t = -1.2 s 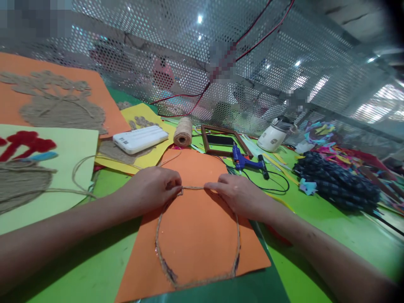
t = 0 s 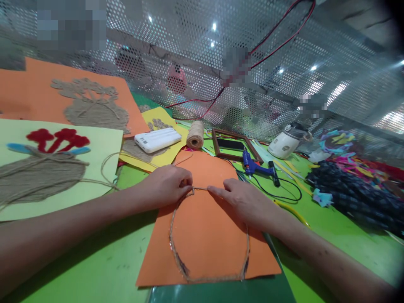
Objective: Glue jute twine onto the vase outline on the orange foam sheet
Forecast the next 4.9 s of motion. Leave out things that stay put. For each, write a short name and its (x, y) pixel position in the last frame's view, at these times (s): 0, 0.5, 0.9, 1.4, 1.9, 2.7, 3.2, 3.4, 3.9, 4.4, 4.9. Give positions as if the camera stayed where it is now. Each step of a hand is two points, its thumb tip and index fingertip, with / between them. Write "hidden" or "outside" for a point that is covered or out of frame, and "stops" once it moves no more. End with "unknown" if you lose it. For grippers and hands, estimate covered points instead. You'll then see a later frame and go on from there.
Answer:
right hand: (224, 196)/(211, 191) (224, 200)/(212, 195) (224, 202)/(207, 192) (222, 199)/(208, 191) (220, 199)/(211, 193) (222, 199)/(211, 192) (223, 199)/(206, 190) (227, 200)/(205, 187) (219, 200)/(201, 188) (217, 199)/(199, 190) (217, 200)/(197, 189)

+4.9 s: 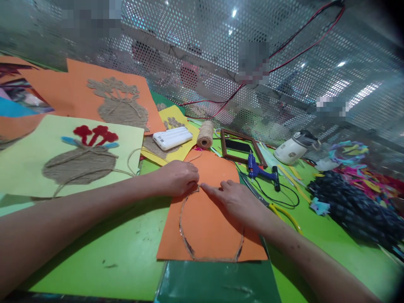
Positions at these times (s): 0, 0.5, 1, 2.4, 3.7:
right hand: (221, 197)/(204, 186) (220, 197)/(205, 185) (221, 197)/(203, 185) (219, 197)/(204, 186) (237, 183)/(238, 191)

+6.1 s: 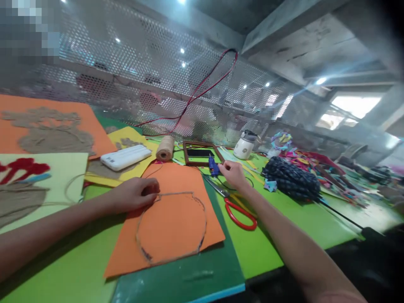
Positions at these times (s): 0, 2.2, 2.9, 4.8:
scissors with red and yellow handles: (231, 204) (199, 194) (199, 196) (200, 190)
right hand: (219, 166)/(225, 174) (214, 203)/(206, 199) (214, 200)/(203, 201) (215, 196)/(203, 191)

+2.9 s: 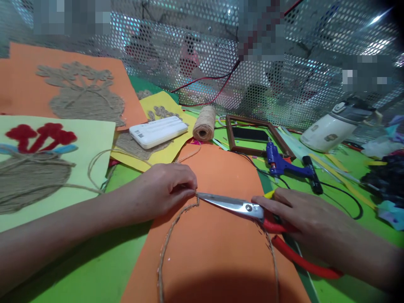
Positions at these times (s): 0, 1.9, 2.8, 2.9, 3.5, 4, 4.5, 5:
scissors with red and yellow handles: (266, 217) (275, 212) (288, 227) (289, 227) (289, 227) (289, 229) stops
left hand: (197, 189)/(193, 196) (190, 192)/(186, 197) (192, 201)/(199, 207) (191, 197)/(202, 204) unknown
right hand: (280, 216)/(259, 212) (289, 215)/(263, 199) (304, 240)/(277, 210) (304, 240)/(278, 209) (304, 241)/(278, 209) (304, 246)/(282, 212) (306, 247)/(279, 214) (306, 246)/(278, 214)

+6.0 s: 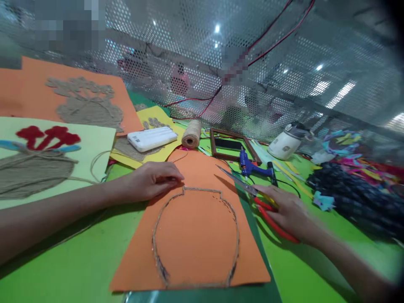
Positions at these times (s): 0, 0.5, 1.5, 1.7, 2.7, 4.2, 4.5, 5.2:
jute twine strand: (183, 182) (172, 177) (211, 194) (217, 190) (190, 172) (184, 168) (184, 170) (181, 170)
scissors with red and yellow handles: (259, 198) (264, 190) (289, 205) stops
blue hot glue gun: (249, 167) (249, 167) (249, 167) (249, 167) (249, 163) (245, 175) (227, 182) (280, 128)
left hand: (178, 184)/(184, 184) (172, 175)/(169, 180) (207, 193)/(193, 196) (208, 192)/(208, 190) (184, 173)/(182, 174) (183, 170)/(178, 177) (184, 170)/(177, 179) (182, 171)/(177, 180)
right hand: (262, 206)/(252, 189) (259, 191)/(258, 179) (219, 201)/(220, 202) (227, 195)/(228, 203) (268, 170)/(265, 172) (255, 181)/(253, 190) (230, 190)/(236, 200) (278, 138)/(272, 153)

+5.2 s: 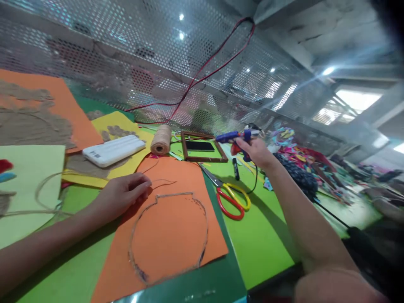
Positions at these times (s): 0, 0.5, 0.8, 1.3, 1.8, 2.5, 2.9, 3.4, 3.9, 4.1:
jute twine strand: (156, 181) (162, 175) (154, 182) (157, 179) (154, 181) stops
blue hot glue gun: (237, 136) (266, 60) (204, 164) (207, 190) (199, 185) (182, 193) (187, 187) (199, 179) (184, 193) (183, 192)
right hand: (235, 146)/(233, 156) (262, 73)/(255, 93) (203, 170)/(207, 170) (207, 194)/(214, 197) (201, 194)/(204, 197) (185, 201)/(190, 204) (189, 196)/(197, 201) (199, 189)/(203, 193) (186, 203)/(192, 205) (185, 203)/(193, 206)

